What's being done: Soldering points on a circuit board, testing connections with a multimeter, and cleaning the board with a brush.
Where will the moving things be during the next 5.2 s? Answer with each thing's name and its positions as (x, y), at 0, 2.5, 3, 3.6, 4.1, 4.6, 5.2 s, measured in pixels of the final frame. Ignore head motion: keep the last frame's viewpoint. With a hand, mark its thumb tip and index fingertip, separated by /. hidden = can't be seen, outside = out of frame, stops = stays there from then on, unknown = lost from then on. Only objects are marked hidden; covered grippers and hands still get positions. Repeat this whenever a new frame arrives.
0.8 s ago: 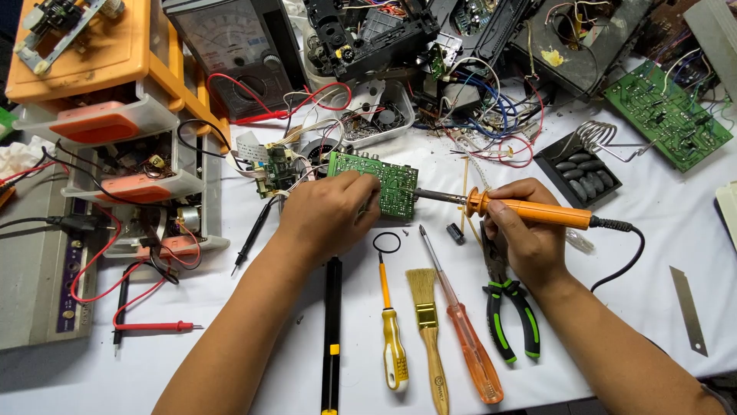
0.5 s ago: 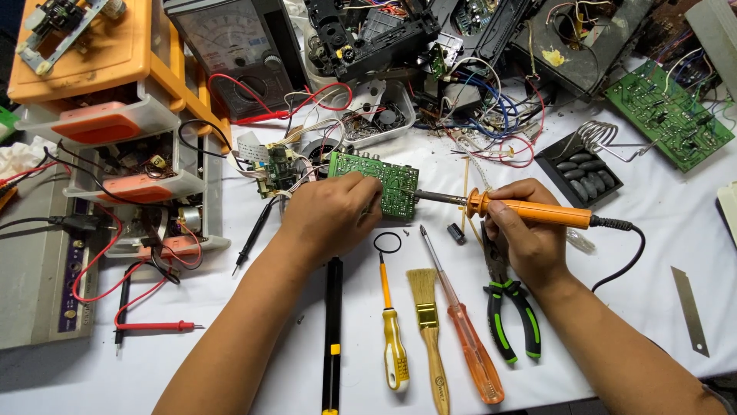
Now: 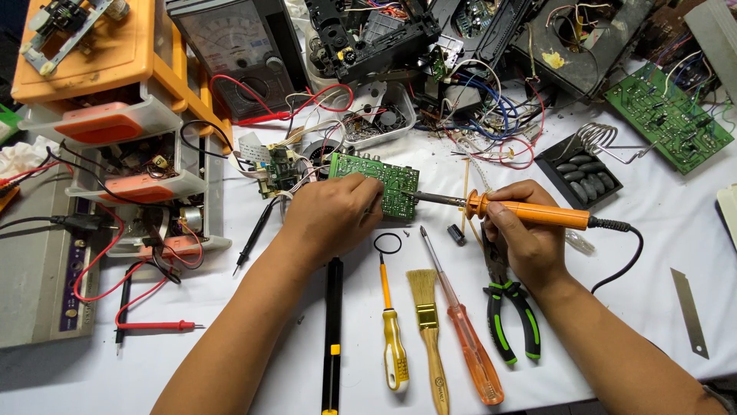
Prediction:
orange soldering iron: (504, 210) (688, 156) (678, 163) stops
thin solder wire: hidden (354, 235) (351, 239) (349, 240) (355, 236) (356, 235) (357, 249)
left hand: (374, 197)/(367, 201) (340, 237)/(338, 235) (337, 238)/(335, 236) (337, 237)/(337, 236) (335, 237)/(341, 233) (344, 245)/(341, 246) (346, 246)/(341, 242)
right hand: (490, 204)/(487, 200) (699, 149)/(699, 156) (679, 167)/(690, 147) (475, 190)/(495, 199) (377, 206)/(371, 158) (389, 227)/(399, 162) (392, 220)/(393, 160)

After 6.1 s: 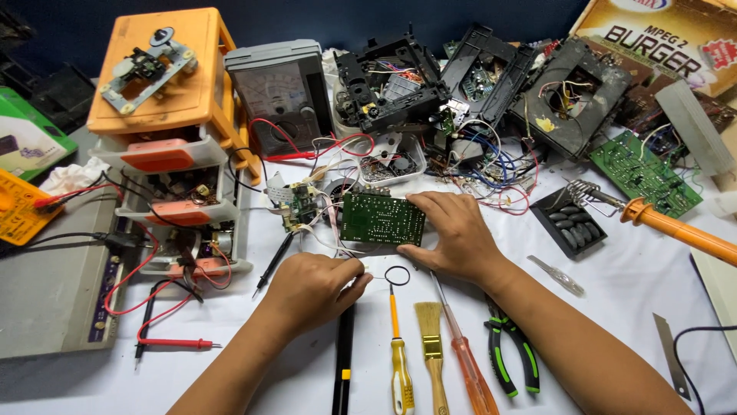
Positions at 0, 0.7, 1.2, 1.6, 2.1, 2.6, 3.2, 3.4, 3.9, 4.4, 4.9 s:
left hand: (364, 275)/(355, 276) (363, 273)/(356, 271) (363, 273)/(350, 277) (362, 272)/(348, 280) (360, 267)/(358, 264) (362, 273)/(358, 269) (368, 218)/(365, 218) (366, 218)/(364, 219) (365, 220)/(362, 218) (367, 221)/(361, 222) (360, 225)/(357, 228)
right hand: (402, 246)/(406, 195) (398, 248)/(404, 195) (397, 248)/(402, 193) (395, 248)/(402, 194) (398, 247)/(405, 193) (400, 245)/(404, 191) (398, 245)/(403, 189) (397, 244)/(402, 190) (396, 245)/(401, 189) (409, 233)/(414, 182) (592, 257)/(592, 270)

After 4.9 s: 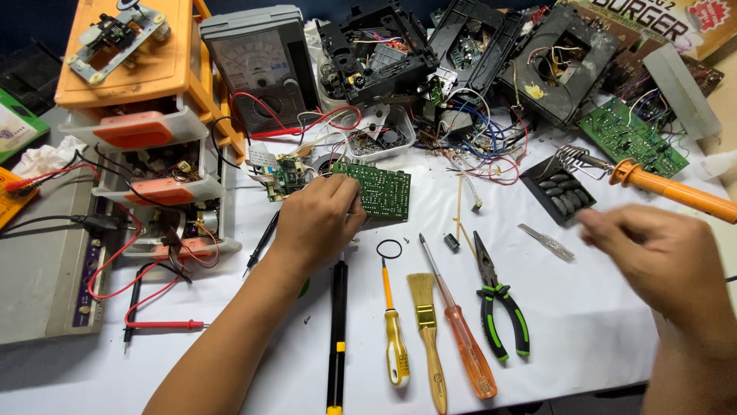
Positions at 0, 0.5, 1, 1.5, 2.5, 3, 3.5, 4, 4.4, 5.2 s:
orange soldering iron: (645, 180) (645, 180) (683, 176) (702, 113) (490, 136) (489, 187) (481, 202) (477, 198) stops
right hand: (584, 218)/(583, 232) (686, 197)/(696, 181) (723, 185)/(700, 173) outside/(709, 152) (487, 141)/(485, 129) (494, 183)/(487, 178) (479, 198)/(475, 193) (475, 197)/(468, 190) stops

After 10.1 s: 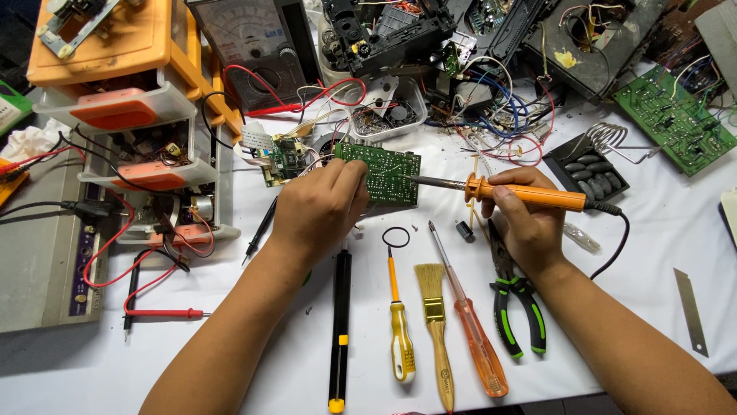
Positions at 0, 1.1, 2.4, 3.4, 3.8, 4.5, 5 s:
orange soldering iron: (497, 191) (482, 194) (481, 195) (482, 196) (482, 197) (512, 187) outside
left hand: (355, 180)/(357, 174) (358, 183)/(358, 179) (359, 184)/(357, 181) (357, 190)/(357, 186) (357, 188)/(356, 187) (360, 188)/(358, 187) (375, 221)/(370, 221)
right hand: (497, 187)/(491, 183) (484, 192)/(479, 186) (483, 192)/(478, 187) (484, 194)/(477, 190) (484, 194)/(476, 189) (510, 182)/(504, 177) outside

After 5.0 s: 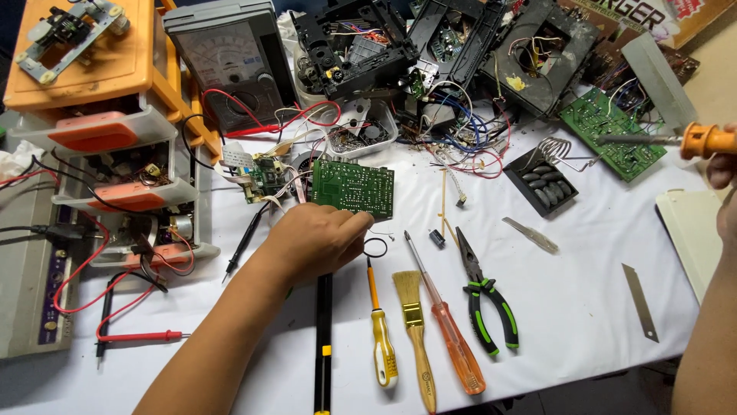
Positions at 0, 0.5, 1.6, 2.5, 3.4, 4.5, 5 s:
orange soldering iron: (714, 141) (657, 147) (627, 170) stops
small green circuit board: (352, 189) (352, 189) (352, 189) (351, 188) (348, 173) (361, 177) (359, 180)
left hand: (356, 231)/(352, 232) (359, 240)/(353, 237) (359, 245)/(353, 240) (355, 219)/(355, 213) (347, 205)/(317, 138) (350, 206)/(318, 137) (351, 212)/(324, 145)
right hand: outside/(721, 134) (662, 132)/(662, 136) (589, 215)/(607, 216) (368, 237)/(365, 155) (375, 205)/(361, 147) (393, 187)/(398, 142) (390, 189)/(393, 142)

